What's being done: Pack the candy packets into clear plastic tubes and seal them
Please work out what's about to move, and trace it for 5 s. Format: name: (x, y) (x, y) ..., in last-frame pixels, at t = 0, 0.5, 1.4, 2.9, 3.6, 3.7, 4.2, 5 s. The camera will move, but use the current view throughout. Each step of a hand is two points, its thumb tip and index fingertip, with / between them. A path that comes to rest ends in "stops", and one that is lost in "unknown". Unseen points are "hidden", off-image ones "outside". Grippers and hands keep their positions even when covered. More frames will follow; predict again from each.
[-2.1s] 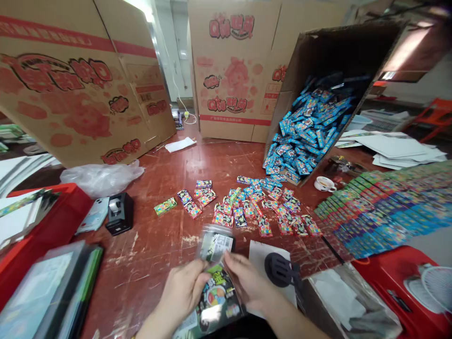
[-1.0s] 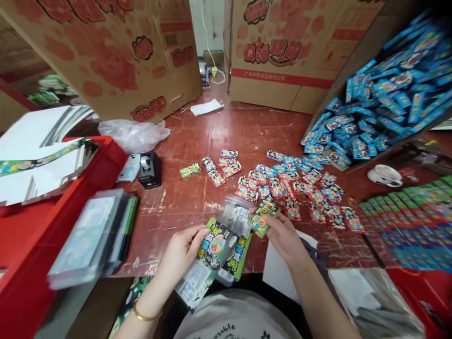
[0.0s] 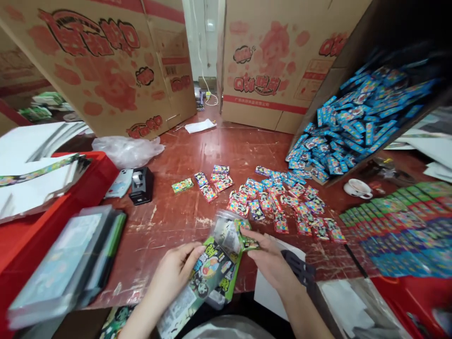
green and black printed plastic candy tube: (193, 287) (203, 291) (205, 284) (181, 269) (189, 277) (188, 279) (204, 283) (214, 284)
green candy packet: (248, 241) (244, 235) (232, 241) hidden hidden hidden hidden hidden
red candy packet: (208, 193) (208, 193) (208, 193) (226, 215) (243, 215) (245, 222) (242, 231) (238, 234)
left hand: (202, 250)/(207, 251) (214, 251)/(217, 260) (212, 246)/(213, 259) (184, 233)/(189, 238) (193, 242)/(197, 247) (195, 245)/(200, 248) (214, 253)/(217, 255) (223, 250)/(228, 246)
right hand: (247, 249)/(242, 231) (247, 237)/(254, 216) (241, 243)/(238, 227) (231, 213)/(228, 208) (247, 225)/(250, 217) (252, 230)/(255, 221) (239, 236)/(248, 213) (239, 240)/(240, 235)

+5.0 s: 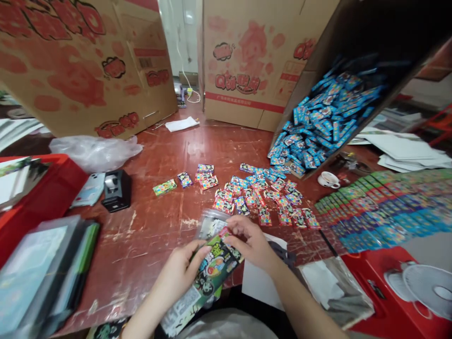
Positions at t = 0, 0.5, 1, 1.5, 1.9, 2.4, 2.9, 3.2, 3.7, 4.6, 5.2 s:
green and black printed plastic candy tube: (202, 285) (177, 269) (155, 255) (164, 262) (167, 270) (171, 281) (182, 301) (189, 295) (189, 286) (187, 286) (211, 291)
purple candy packet: (206, 169) (206, 169) (206, 169) (206, 169) (202, 168) (200, 216) (219, 233) (216, 236) hidden hidden hidden
blue candy packet: hidden hidden (234, 180) (235, 194) (232, 194) (228, 194) (228, 194) (228, 194) (228, 194) (234, 221) (219, 218)
left hand: (210, 250)/(216, 245) (180, 237)/(184, 237) (146, 237)/(149, 242) (159, 231)/(167, 238) unknown
right hand: (226, 238)/(226, 233) (219, 192)/(217, 196) (231, 175)/(231, 173) (228, 185)/(230, 183) (199, 160)/(200, 158) (200, 212)/(195, 198) (210, 231)/(207, 220) (208, 229)/(207, 220) (219, 223)/(219, 227) (235, 222)/(241, 212) (227, 213)/(231, 199)

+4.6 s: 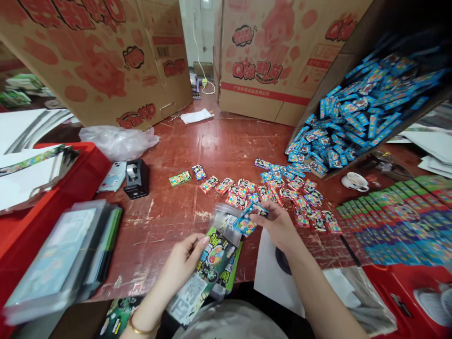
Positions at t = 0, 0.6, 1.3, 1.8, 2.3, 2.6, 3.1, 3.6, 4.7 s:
green and black printed plastic candy tube: (202, 276) (226, 285) (219, 290) (215, 304) (215, 309) (221, 305) (231, 290) (255, 281) (260, 275)
blue candy packet: (249, 218) (234, 213) (218, 229) (213, 257) hidden hidden hidden hidden hidden
left hand: (208, 240)/(211, 248) (216, 244)/(220, 246) (211, 248)/(212, 239) (205, 275)/(196, 244) (204, 270)/(203, 256) (208, 264)/(202, 255) (221, 256)/(216, 251) (270, 236)/(265, 234) (272, 239)/(269, 237)
right hand: (252, 219)/(258, 209) (244, 209)/(247, 195) (222, 227)/(219, 221) (217, 255)/(210, 251) (225, 262)/(226, 250) (226, 256)/(229, 248) (230, 245)/(228, 247) (281, 232)/(283, 230) (275, 226)/(273, 204)

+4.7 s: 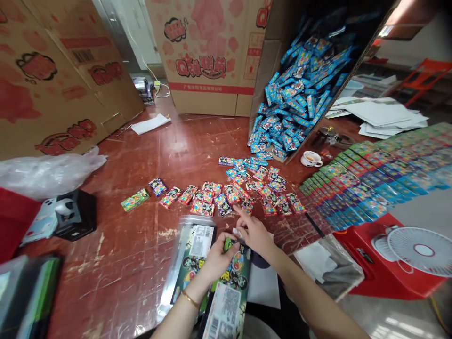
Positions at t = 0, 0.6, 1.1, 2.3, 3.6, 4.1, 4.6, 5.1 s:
green and black printed plastic candy tube: (229, 288) (229, 292) (226, 305) (219, 264) outside outside outside outside
left hand: (238, 243)/(236, 241) (239, 247)/(236, 245) (240, 258)/(232, 246) unknown
right hand: (241, 227)/(234, 205) (241, 229)/(232, 208) (245, 240)/(242, 212) (234, 284)/(230, 241) (180, 297)/(196, 250) (190, 282)/(200, 246) (183, 275)/(186, 281) (180, 282)/(182, 273)

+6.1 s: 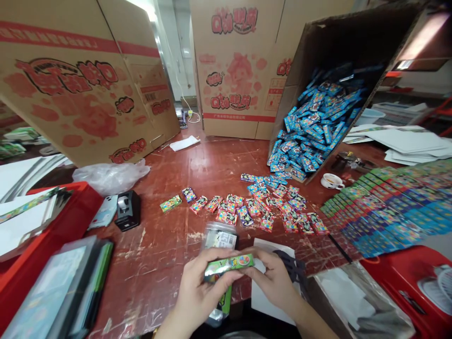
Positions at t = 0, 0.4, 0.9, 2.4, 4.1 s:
green and black printed plastic candy tube: (230, 264) (235, 269) (232, 285) (229, 290) hidden
green and black printed plastic candy tube: (220, 245) (220, 245) (220, 245) hidden (225, 257)
left hand: (235, 275)/(231, 252) (229, 277)/(235, 262) (229, 268)/(232, 252) (231, 253)/(232, 243) (226, 258)/(218, 241)
right hand: (242, 267)/(239, 262) (253, 251)/(240, 258) (246, 249)/(242, 254) (238, 248)/(236, 236) (278, 227)/(272, 223)

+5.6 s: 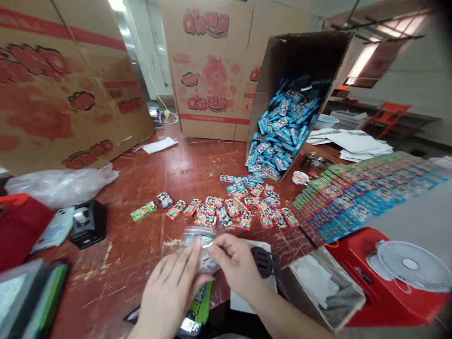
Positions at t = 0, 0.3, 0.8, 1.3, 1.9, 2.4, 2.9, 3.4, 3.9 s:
green and black printed plastic candy tube: (198, 278) (189, 282) (198, 295) (182, 275) (182, 261) (169, 289) (116, 311) (96, 315) (144, 301)
green candy packet: (143, 211) (143, 211) (143, 211) (143, 211) (143, 211) (143, 211) (143, 211) (156, 225) (191, 250)
left hand: (205, 275)/(201, 246) (197, 277)/(200, 255) (168, 300)/(150, 316) (186, 250)/(181, 266) (185, 227)/(187, 229) (155, 264)/(152, 261) (122, 300)/(122, 296) (75, 300)/(88, 313) (134, 275)/(136, 291)
right hand: (208, 249)/(209, 255) (206, 261)/(208, 267) (221, 249)/(224, 260) (208, 242)/(210, 224) (186, 295)/(197, 293) (175, 276)/(177, 261) (134, 249)/(136, 256) (145, 232)/(141, 217) (177, 243)/(181, 238)

